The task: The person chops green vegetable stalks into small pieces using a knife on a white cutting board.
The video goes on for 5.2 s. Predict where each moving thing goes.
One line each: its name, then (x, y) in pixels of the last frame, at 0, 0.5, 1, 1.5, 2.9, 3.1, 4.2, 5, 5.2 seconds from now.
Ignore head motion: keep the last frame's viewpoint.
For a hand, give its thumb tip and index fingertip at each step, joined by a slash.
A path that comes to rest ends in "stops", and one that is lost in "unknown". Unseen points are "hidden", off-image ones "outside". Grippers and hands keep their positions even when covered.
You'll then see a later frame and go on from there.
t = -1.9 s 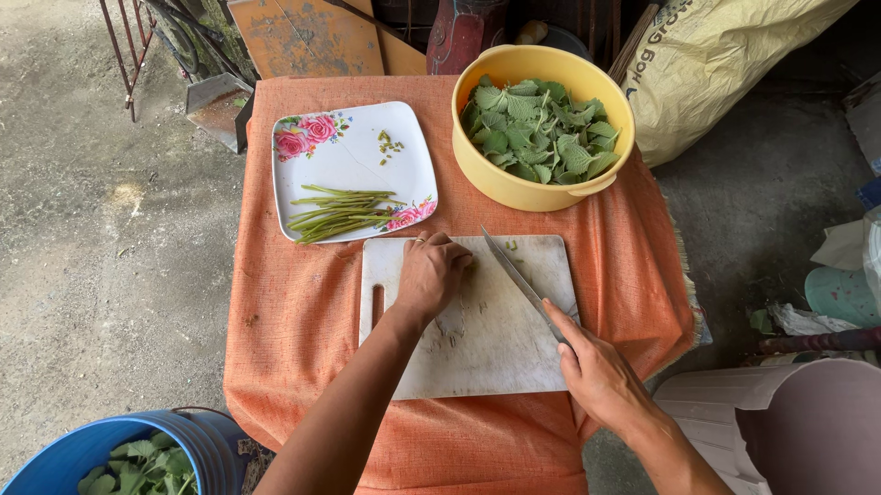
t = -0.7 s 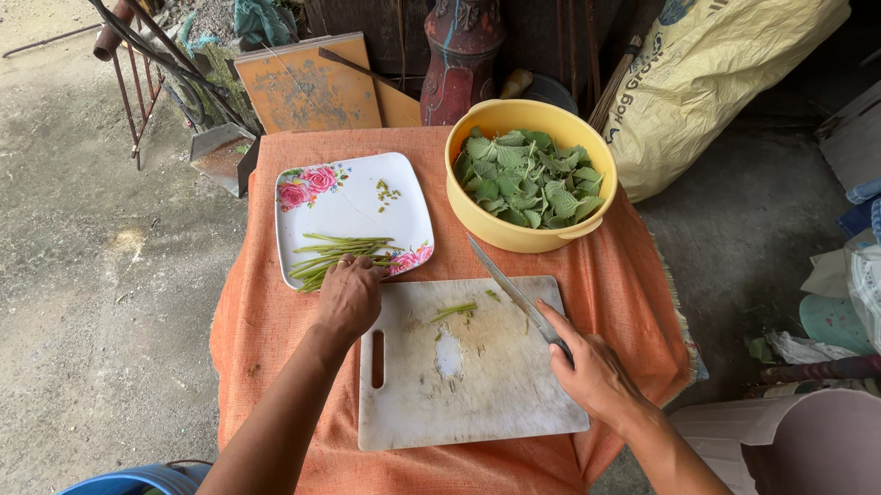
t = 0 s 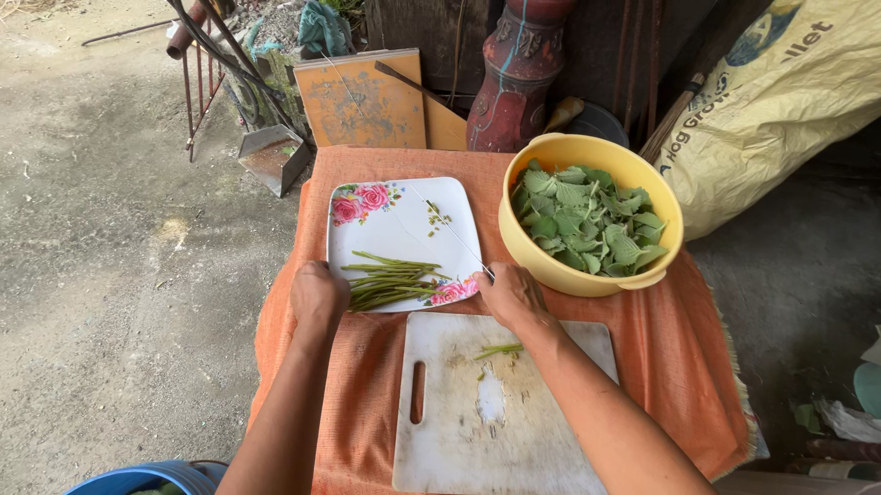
kitchen knife with black handle: (468, 250) (471, 227) (510, 283) (582, 334) (560, 301) (540, 310) (532, 327) (532, 327) (532, 346)
square white floral plate: (403, 243) (410, 213) stops
white cutting board: (507, 406) (507, 406) (507, 406) (506, 399) (475, 367) stops
small bunch of short green stalks: (500, 351) (500, 351) (500, 351) (500, 351) (500, 351) (500, 351) (500, 351) (485, 320) (475, 320)
long curved green stalk: hidden hidden (397, 267) (413, 286) (413, 286) (413, 286) hidden hidden hidden
left hand: (329, 277)/(328, 272) (339, 241)/(336, 230) (379, 297)/(369, 292) (406, 369)/(386, 351) (376, 328)/(365, 322) (380, 336)/(367, 317) (420, 232)/(418, 225) (456, 302)/(451, 302) (448, 296)/(444, 300)
right hand: (476, 274)/(491, 287) (476, 247)/(489, 256) (538, 316)/(552, 318) (603, 372)/(611, 376) (569, 337)/(578, 340) (561, 344)/(566, 340) (550, 358)/(555, 349) (552, 360)/(556, 350) (556, 382)/(558, 365)

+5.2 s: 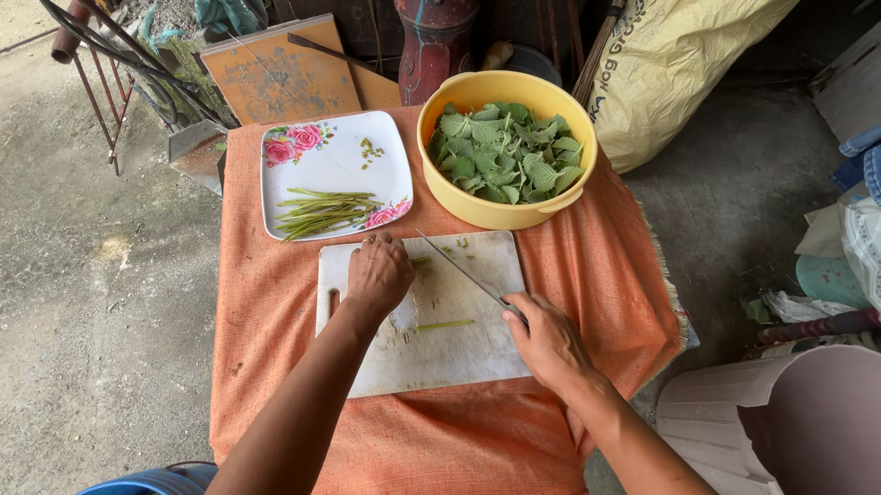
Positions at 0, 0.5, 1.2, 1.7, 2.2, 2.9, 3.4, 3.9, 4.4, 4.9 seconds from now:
kitchen knife with black handle: (482, 285) (445, 305) (490, 293) (514, 267) (520, 259) (497, 264) (492, 269) (482, 278) (478, 289) (469, 289)
small bunch of short green stalks: (416, 263) (387, 250) (416, 248) (421, 248) (421, 248) (421, 248) (423, 251) stops
left hand: (400, 255)/(397, 259) (376, 254)/(366, 254) (403, 248)/(400, 250) (475, 283)/(474, 278) (426, 217)/(418, 224) (446, 289)/(440, 288) (426, 274)/(422, 274) (417, 260)/(410, 245) (426, 261)/(426, 258) (424, 262)/(427, 258)
right hand: (507, 312)/(509, 298) (486, 335)/(480, 320) (525, 328)/(522, 309) (548, 289)/(542, 277) (556, 284)/(550, 270) (530, 289)/(524, 274) (527, 295)/(520, 280) (514, 309)/(508, 292) (513, 327)/(507, 305) (518, 349)/(491, 294)

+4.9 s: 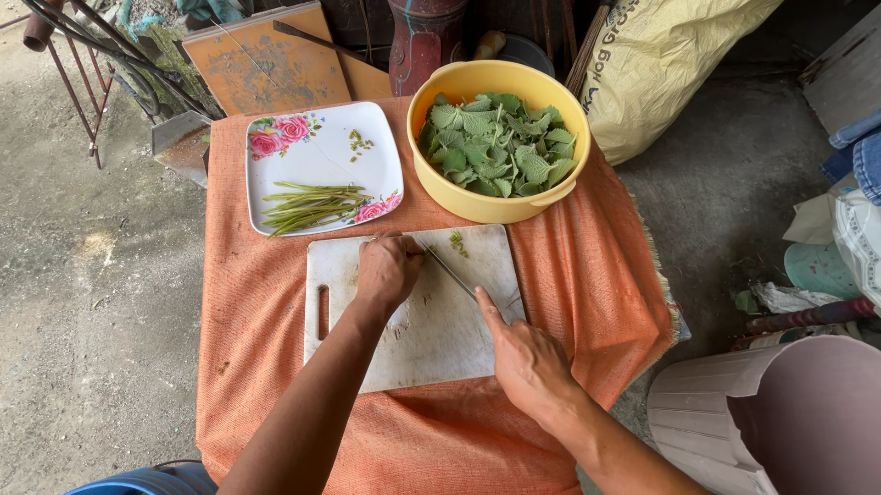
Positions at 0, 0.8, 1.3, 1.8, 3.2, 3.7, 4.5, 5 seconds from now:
kitchen knife with black handle: (463, 285) (462, 283) (465, 289) (460, 279) (453, 288) (451, 287) (479, 292) (487, 278)
left hand: (418, 257)/(421, 253) (420, 253)/(420, 251) (415, 252)/(421, 249) (415, 252)/(422, 248) (419, 257)/(422, 251) (415, 256)/(419, 252) (400, 248)/(404, 249) (429, 250)/(427, 240)
right hand: (513, 344)/(486, 288) (520, 342)/(487, 288) (511, 342)/(490, 288) (501, 326)/(485, 277) (495, 345)/(475, 286) (488, 342)/(470, 282) (521, 348)/(501, 293) (518, 327)/(503, 282)

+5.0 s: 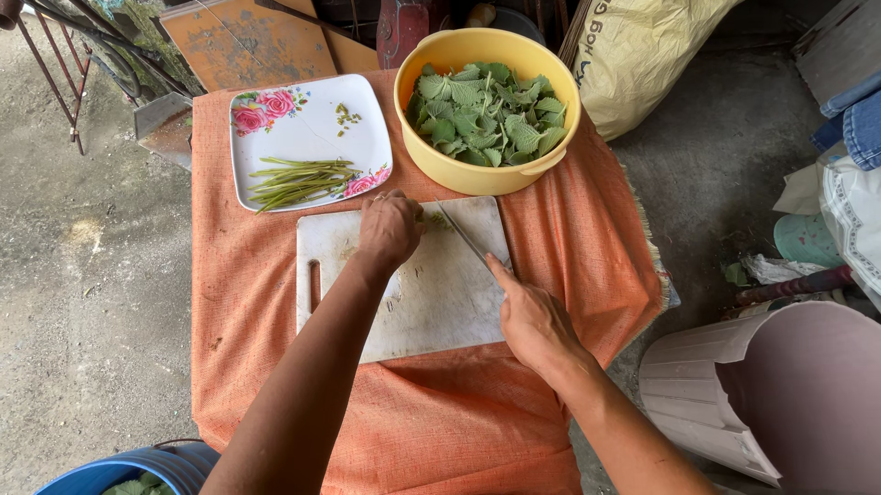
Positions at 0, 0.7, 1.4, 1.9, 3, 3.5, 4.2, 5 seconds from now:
kitchen knife with black handle: (479, 253) (474, 276) (465, 287) (428, 235) (433, 207) (448, 240) (451, 244) (464, 244)
small pile of chopped stalk bits: (438, 220) (433, 219) (428, 223) (384, 171) (356, 136) stops
left hand: (421, 228)/(419, 217) (437, 247)/(429, 210) (429, 227)/(429, 214) (386, 175)/(383, 165) (379, 190)/(383, 176) (394, 255)/(374, 216) (395, 258)/(374, 221) (396, 245)/(381, 218)
right hand: (510, 301)/(495, 256) (489, 306)/(482, 263) (479, 313)/(466, 272) (438, 247)/(425, 211) (452, 243)/(449, 209) (471, 276)/(468, 245) (470, 281)/(470, 249) (482, 281)/(478, 247)

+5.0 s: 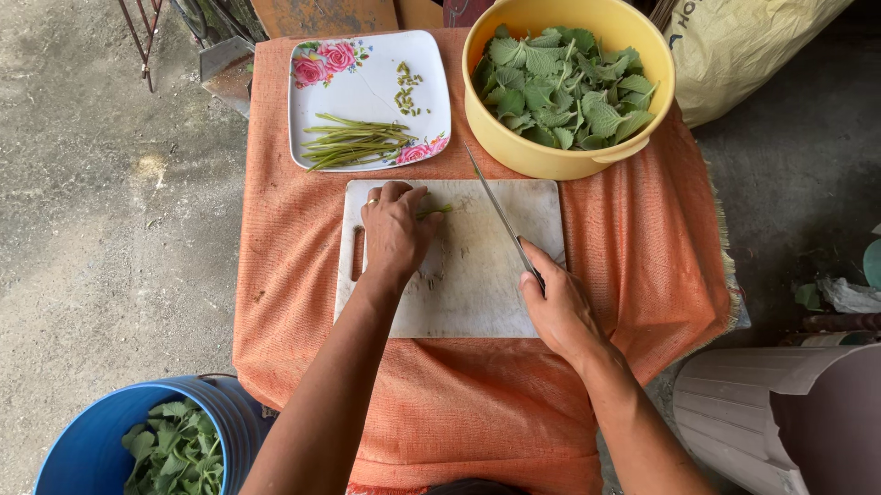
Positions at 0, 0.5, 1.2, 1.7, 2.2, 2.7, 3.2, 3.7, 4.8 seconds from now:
kitchen knife with black handle: (508, 228) (499, 248) (491, 254) (484, 250) (474, 250) (466, 241) (465, 238) (463, 235) (493, 271)
left hand: (436, 219)/(424, 189) (440, 213)/(440, 203) (442, 212)/(443, 200) (444, 209)/(441, 203) (436, 211)/(439, 205) (439, 210)/(440, 208) (438, 209)/(439, 207) (437, 210)/(439, 207) (442, 227)/(441, 223)
right hand: (523, 270)/(523, 233) (518, 287)/(516, 252) (516, 301)/(510, 258) (512, 303)/(504, 257) (502, 312)/(494, 263) (489, 299)/(486, 242) (491, 299)/(486, 246) (490, 295)/(486, 241) (520, 334)/(515, 278)

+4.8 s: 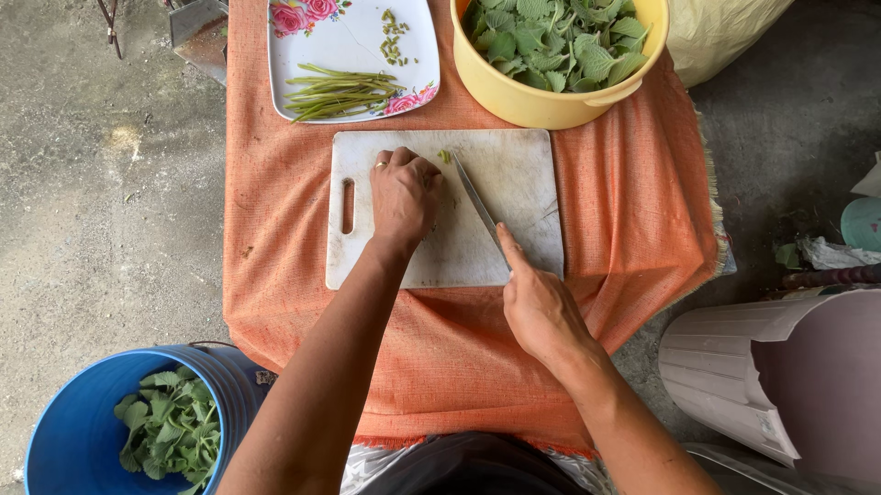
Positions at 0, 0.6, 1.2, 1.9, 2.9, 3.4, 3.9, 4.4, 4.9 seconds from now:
kitchen knife with black handle: (487, 220) (499, 219) (481, 215) (465, 206) (489, 209) (499, 215) (488, 214) (477, 217) (476, 216)
small bunch of short green stalks: hidden hidden (443, 175) hidden hidden (463, 186) (454, 184) stops
left hand: (436, 179)/(434, 176) (441, 181)/(441, 175) (437, 181)/(435, 170) (438, 178)/(438, 174) (439, 178)/(439, 175) (457, 184)/(455, 180) (441, 186)/(441, 174) (448, 185)/(448, 178) (448, 186)/(446, 181)
right hand: (514, 281)/(509, 227) (521, 275)/(522, 217) (505, 275)/(504, 221) (491, 270)/(486, 219) (518, 281)/(519, 225) (528, 288)/(528, 232) (516, 282)/(517, 225) (505, 292)/(497, 230) (504, 290)/(498, 229)

